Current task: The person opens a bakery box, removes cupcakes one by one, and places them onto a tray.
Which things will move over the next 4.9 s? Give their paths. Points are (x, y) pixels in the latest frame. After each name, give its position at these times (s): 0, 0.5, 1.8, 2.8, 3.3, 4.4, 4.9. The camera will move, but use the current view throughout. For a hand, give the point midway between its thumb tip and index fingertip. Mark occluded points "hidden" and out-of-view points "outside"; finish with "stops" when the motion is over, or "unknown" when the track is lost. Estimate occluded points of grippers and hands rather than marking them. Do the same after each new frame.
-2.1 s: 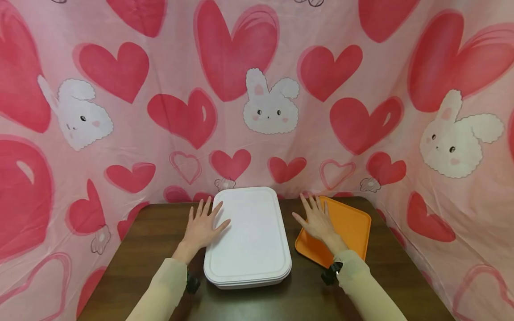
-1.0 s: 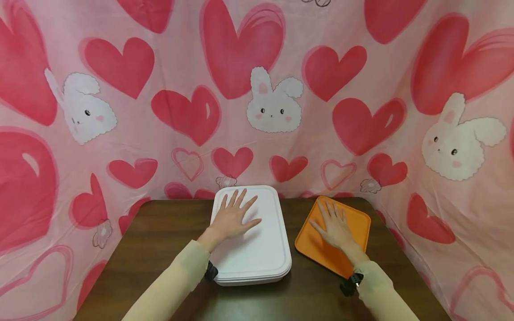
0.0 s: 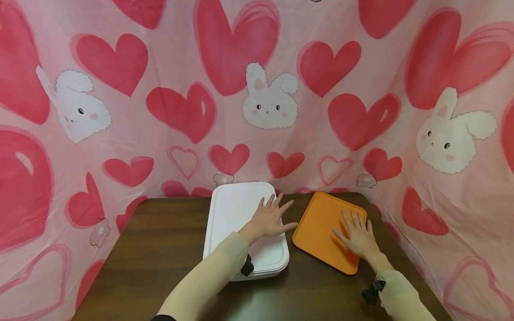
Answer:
left hand: (295, 214) (309, 221) (320, 238) (318, 244) (318, 246) unknown
right hand: (339, 223) (344, 229) (343, 236) (340, 236) stops

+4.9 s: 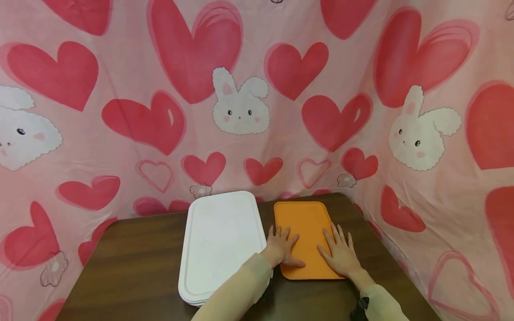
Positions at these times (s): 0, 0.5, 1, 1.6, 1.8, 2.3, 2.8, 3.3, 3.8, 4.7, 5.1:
right hand: (322, 241) (321, 239) (319, 237) (319, 236) (319, 236) (319, 236) (318, 226) (299, 221) (288, 217) (275, 213) (271, 217)

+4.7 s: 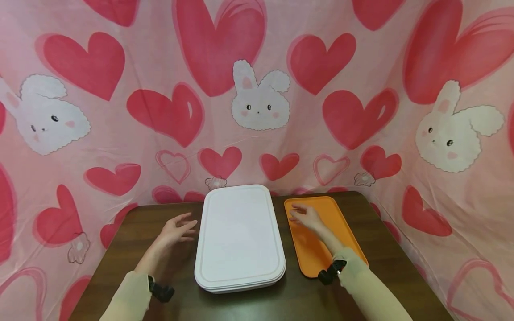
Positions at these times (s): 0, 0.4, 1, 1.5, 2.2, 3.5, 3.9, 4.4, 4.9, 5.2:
white box lid: (239, 233) (239, 233) (239, 233) (239, 232) (240, 232) (222, 236) (212, 240) (200, 245) (191, 247) (188, 248)
left hand: (191, 220) (194, 223) (198, 225) (200, 225) (202, 226) (183, 230) (172, 234) (159, 238) (151, 241) (149, 241)
right hand: (292, 211) (287, 214) (281, 219) (275, 219) (274, 220) (258, 219) (248, 220) (235, 223) (227, 225) (223, 224)

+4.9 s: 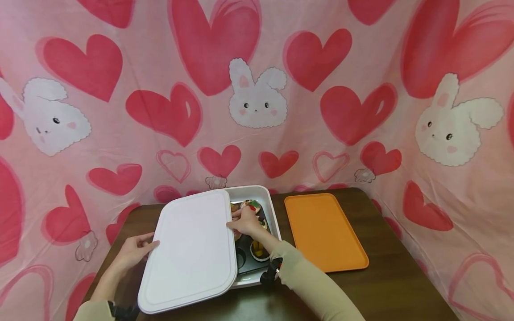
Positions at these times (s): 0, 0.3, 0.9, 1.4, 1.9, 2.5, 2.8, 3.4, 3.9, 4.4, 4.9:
white box lid: (191, 245) (188, 246) (186, 237) (173, 235) (158, 239) (151, 240) (151, 240) (148, 250) (153, 256) stops
left hand: (153, 239) (151, 239) (162, 240) (142, 244) (128, 247) (124, 251) (122, 251) (122, 259) (127, 265) (128, 264) (130, 262)
right hand: (227, 223) (223, 222) (213, 219) (197, 229) (183, 234) (175, 236) (176, 239) (176, 252) (181, 261) stops

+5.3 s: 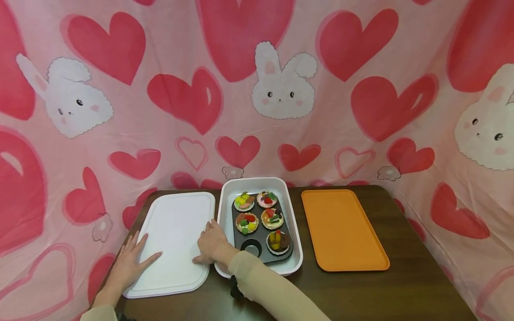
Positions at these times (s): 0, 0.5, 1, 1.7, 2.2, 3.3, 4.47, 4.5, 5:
left hand: (149, 246) (152, 244) (173, 241) (207, 240) (222, 247) (231, 251) stops
right hand: (195, 250) (193, 242) (193, 225) (228, 209) (251, 202) (263, 196) (264, 201) stops

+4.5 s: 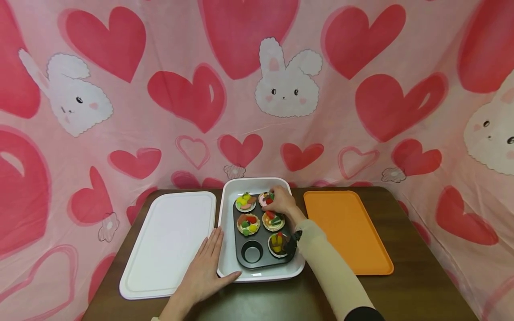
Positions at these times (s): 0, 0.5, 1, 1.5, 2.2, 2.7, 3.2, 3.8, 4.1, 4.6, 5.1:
pink-frosted cupcake with fruit topping: (267, 199) (268, 199) (268, 200) (268, 197) (269, 194) (269, 193) (269, 195) (271, 195) (272, 194) (275, 192) (278, 190)
right hand: (266, 202) (266, 203) (267, 204) (265, 197) (265, 196) (265, 196) (266, 197) (269, 201) (267, 199) (272, 193) (276, 192)

